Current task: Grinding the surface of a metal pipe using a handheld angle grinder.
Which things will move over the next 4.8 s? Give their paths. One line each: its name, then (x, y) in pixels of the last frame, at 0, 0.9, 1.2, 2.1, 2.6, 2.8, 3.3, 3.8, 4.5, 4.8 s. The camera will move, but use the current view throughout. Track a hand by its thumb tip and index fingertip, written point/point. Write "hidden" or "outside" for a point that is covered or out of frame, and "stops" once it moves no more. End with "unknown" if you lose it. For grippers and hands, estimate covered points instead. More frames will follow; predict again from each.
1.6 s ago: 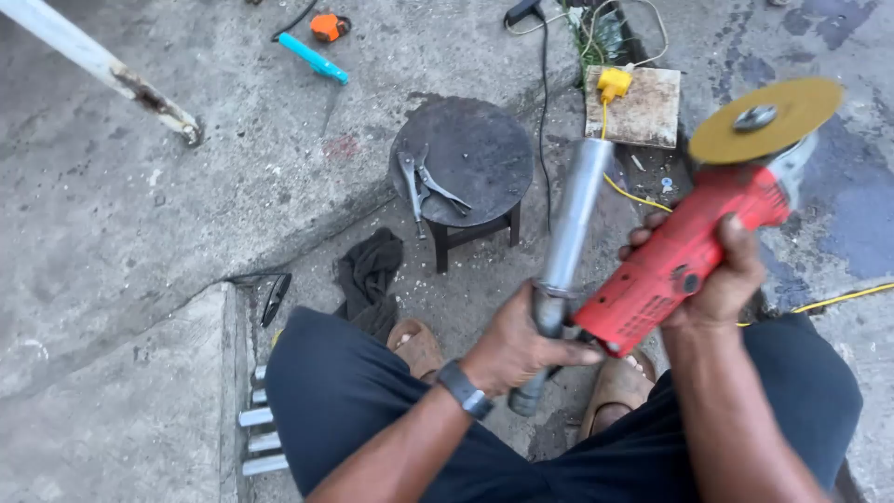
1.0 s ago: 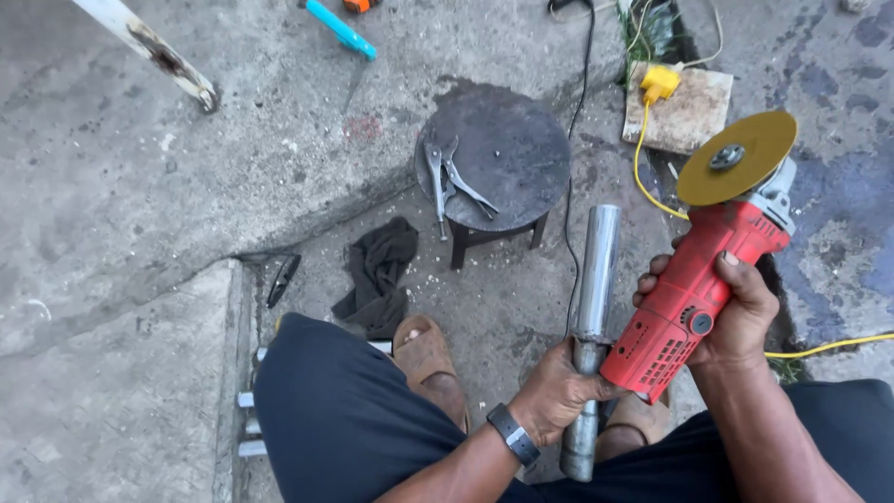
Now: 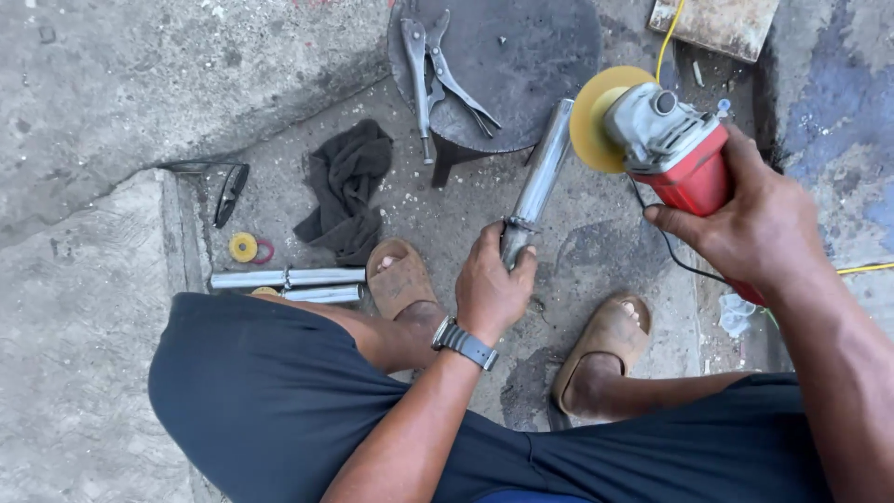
red angle grinder with yellow disc: (687, 170) (675, 180) (663, 187) (652, 194) (652, 190) (708, 139) (639, 237) (632, 237) (640, 205) (627, 237)
silver metal pipe with welded collar: (521, 224) (517, 224) (516, 224) (512, 224) (513, 224) (520, 220) (531, 233) (528, 239) (532, 227) (529, 245)
left hand: (528, 250)/(510, 228) (531, 251)/(499, 229) (530, 250)/(500, 231) (526, 248)/(505, 234) (528, 243)/(515, 237) (529, 248)/(523, 235) (524, 248)/(534, 245) (519, 246)/(532, 247) (518, 245)/(536, 247) (511, 243)/(532, 247)
right hand: (653, 215)/(710, 124) (651, 225)/(705, 121) (643, 231)/(683, 125) (636, 237)/(665, 136) (634, 230)/(666, 128) (673, 179)/(732, 93) (621, 280)/(644, 186) (615, 280)/(639, 188) (620, 247)/(654, 157) (613, 279)/(636, 186)

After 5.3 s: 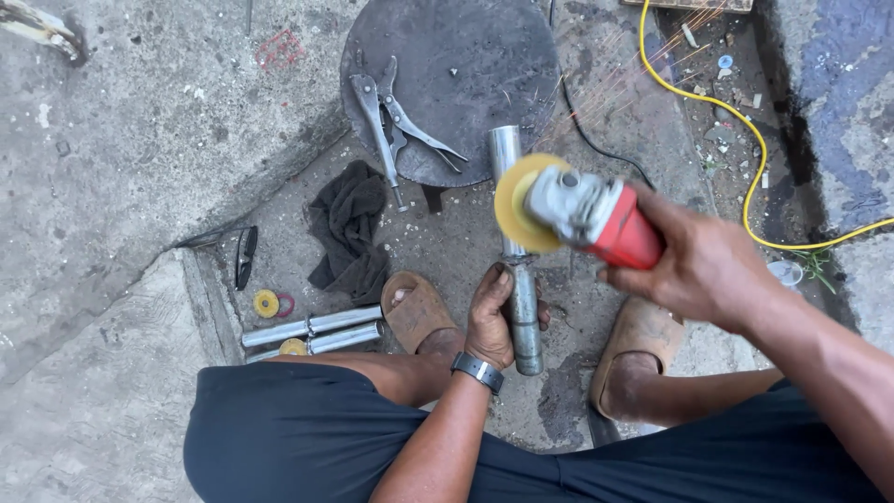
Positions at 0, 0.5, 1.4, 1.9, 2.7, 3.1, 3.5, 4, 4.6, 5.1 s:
red angle grinder with yellow disc: (623, 232) (671, 161) (607, 200) (627, 253) (609, 220) (606, 185) (662, 208) (838, 232) (635, 251) (605, 256)
silver metal pipe with welded collar: (517, 256) (509, 253) (505, 252) (500, 257) (499, 254) (498, 258) (510, 261) (481, 190) (490, 179) (487, 171)
left hand: (509, 274)/(523, 270) (496, 271)/(525, 272) (490, 269)/(526, 267) (484, 266)/(520, 273) (478, 268)/(514, 272) (484, 267)/(510, 273) (508, 278)/(520, 274) (466, 258)/(436, 196) (468, 244)/(451, 211) (465, 241)/(444, 215)
right hand: (612, 278)/(622, 181) (636, 203)/(675, 119) (591, 245)/(610, 150) (616, 301)/(624, 198) (596, 267)/(607, 165) (585, 236)/(614, 142) (630, 255)/(651, 157) (792, 240)/(845, 191) (592, 285)/(654, 212) (575, 288)/(620, 210)

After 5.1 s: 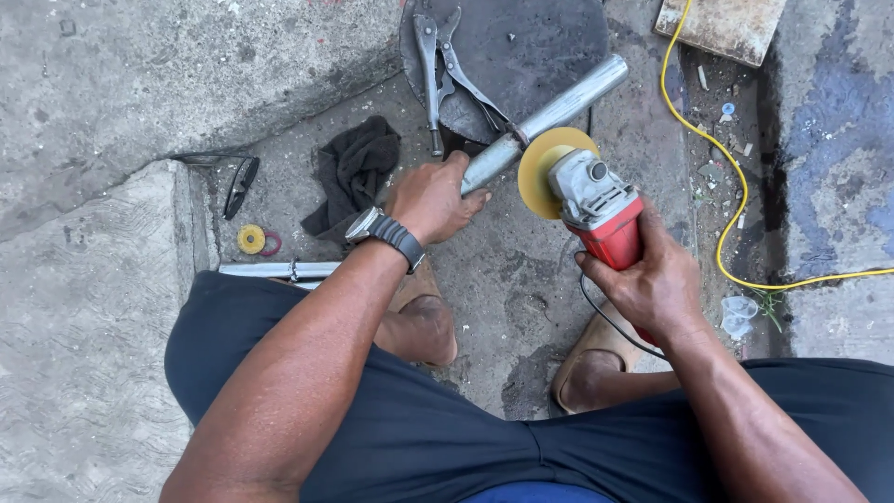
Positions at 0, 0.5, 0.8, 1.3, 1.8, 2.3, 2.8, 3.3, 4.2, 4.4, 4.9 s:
red angle grinder with yellow disc: (612, 235) (611, 236) (614, 238) (613, 240) (631, 254) (608, 234) (608, 244) (608, 244) (619, 240) (610, 226) (610, 228)
silver metal pipe with welded collar: (520, 137) (520, 142) (521, 144) (522, 146) (522, 155) (518, 153) (520, 152) (523, 150) stops
left hand: (486, 199)/(468, 173) (481, 201)/(466, 178) (481, 207)/(464, 179) (485, 207)/(465, 186) (486, 208)/(463, 180) (489, 211)/(466, 193) (490, 212)/(466, 187) (489, 215)/(466, 194) (489, 214)/(466, 194) (485, 214)/(467, 195) (480, 213)/(464, 188)
right hand: (579, 260)/(633, 196) (585, 261)/(638, 195) (587, 264)/(638, 200) (590, 264)/(633, 201) (604, 281)/(649, 212) (587, 263)/(620, 196) (588, 274)/(631, 198) (588, 278)/(627, 198) (596, 272)/(635, 199) (588, 258)/(622, 193) (592, 264)/(631, 186)

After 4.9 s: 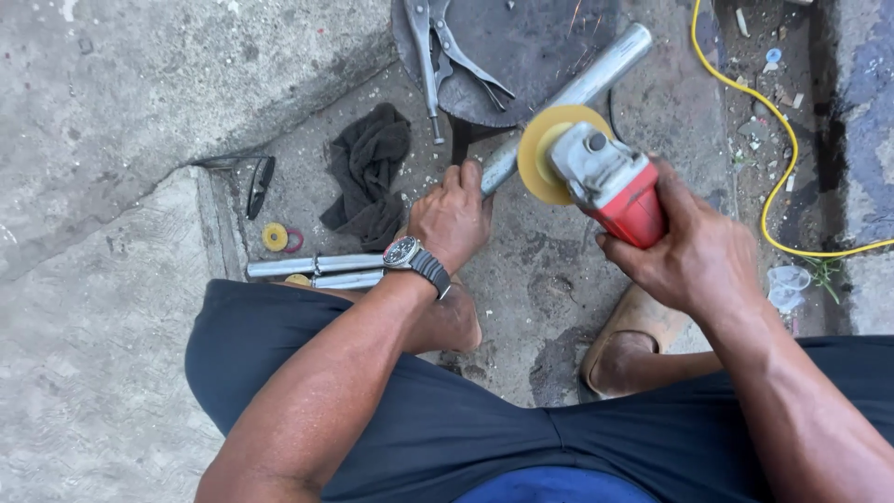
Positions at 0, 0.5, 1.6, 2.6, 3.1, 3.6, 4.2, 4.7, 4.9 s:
red angle grinder with yellow disc: (629, 207) (627, 215) (656, 218) (622, 209) (632, 200) (634, 201) (661, 209) (643, 206) (634, 200)
silver metal pipe with welded collar: (536, 133) (525, 120) (523, 114) (522, 106) (523, 107) (527, 113) (531, 115) (529, 111) (530, 119)
left hand: (491, 198)/(473, 174) (498, 191)/(472, 169) (495, 179)/(470, 158) (499, 180)/(474, 167) (497, 181)/(476, 166) (483, 180)/(477, 162) (495, 180)/(473, 165) (505, 186)/(479, 173) (508, 191)/(478, 159)
right hand: (610, 247)/(651, 159) (602, 249)/(643, 175) (626, 249)/(686, 174) (601, 248)/(646, 158) (606, 233)/(646, 161) (607, 236)/(653, 154) (632, 246)/(683, 168) (614, 239)/(662, 159) (606, 233)/(647, 157)

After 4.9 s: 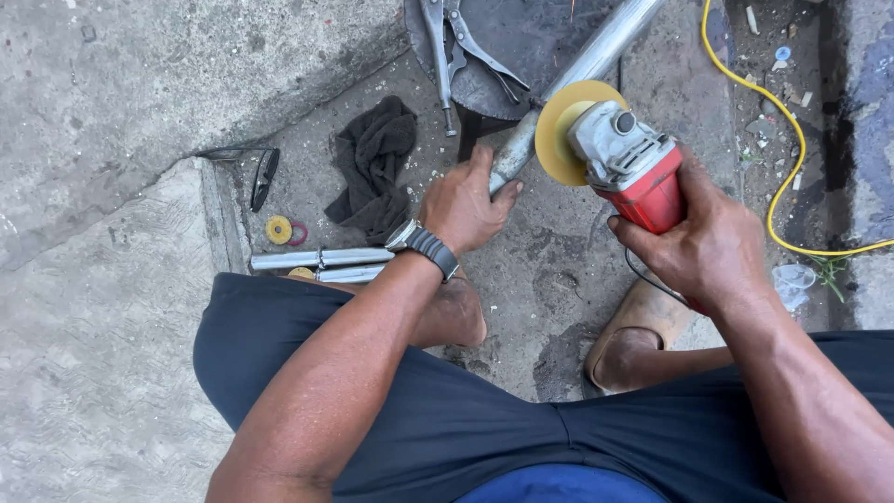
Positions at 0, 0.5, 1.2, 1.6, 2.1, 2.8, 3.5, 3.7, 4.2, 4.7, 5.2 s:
red angle grinder with yellow disc: (647, 191) (657, 206) (669, 217) (655, 194) (645, 190) (640, 179) (653, 194) (644, 182) (645, 182) (652, 188) (669, 183)
left hand: (518, 182)/(488, 150) (518, 186)/(487, 162) (511, 176)/(478, 141) (504, 171)/(478, 153) (502, 178)/(484, 152) (484, 172)/(483, 143) (509, 176)/(485, 156) (509, 180)/(487, 160) (508, 179)/(489, 159) (491, 179)/(487, 150) (519, 172)/(480, 146)
right hand: (619, 224)/(660, 148) (630, 240)/(672, 176) (641, 252)/(687, 182) (627, 228)/(674, 148) (616, 227)/(662, 147) (614, 215)/(654, 156) (623, 227)/(670, 151) (616, 216)/(656, 153) (618, 218)/(662, 150) (624, 223)/(667, 153) (640, 218)/(682, 154)

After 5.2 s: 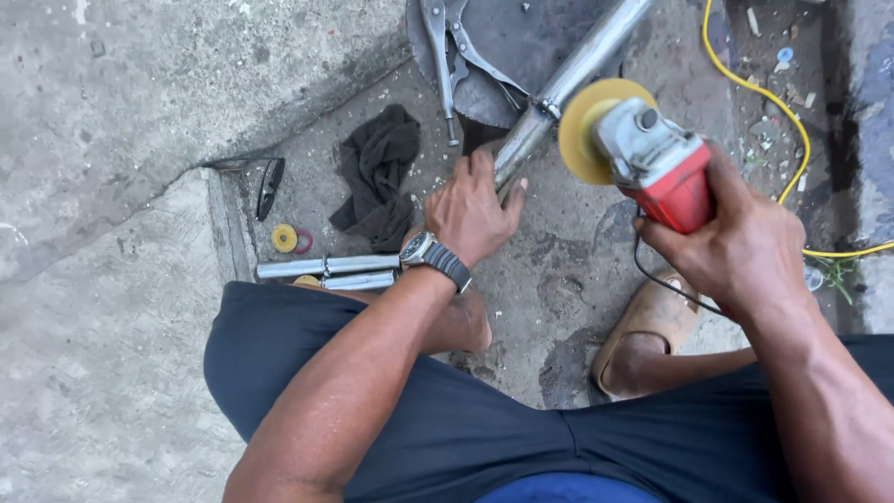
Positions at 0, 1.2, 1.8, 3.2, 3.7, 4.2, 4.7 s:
red angle grinder with yellow disc: (675, 190) (663, 201) (678, 209) (648, 192) (640, 186) (651, 188) (663, 201)
left hand: (524, 180)/(485, 154) (525, 189)/(493, 160) (519, 183)/(489, 168) (519, 179)/(488, 164) (517, 183)/(487, 167) (514, 188)/(492, 169) (505, 178)/(495, 171)
right hand: (647, 225)/(688, 161) (633, 238)/(674, 177) (649, 244)/(694, 184) (620, 225)/(665, 142) (614, 222)/(652, 142) (623, 225)/(663, 152) (632, 237)/(678, 166)

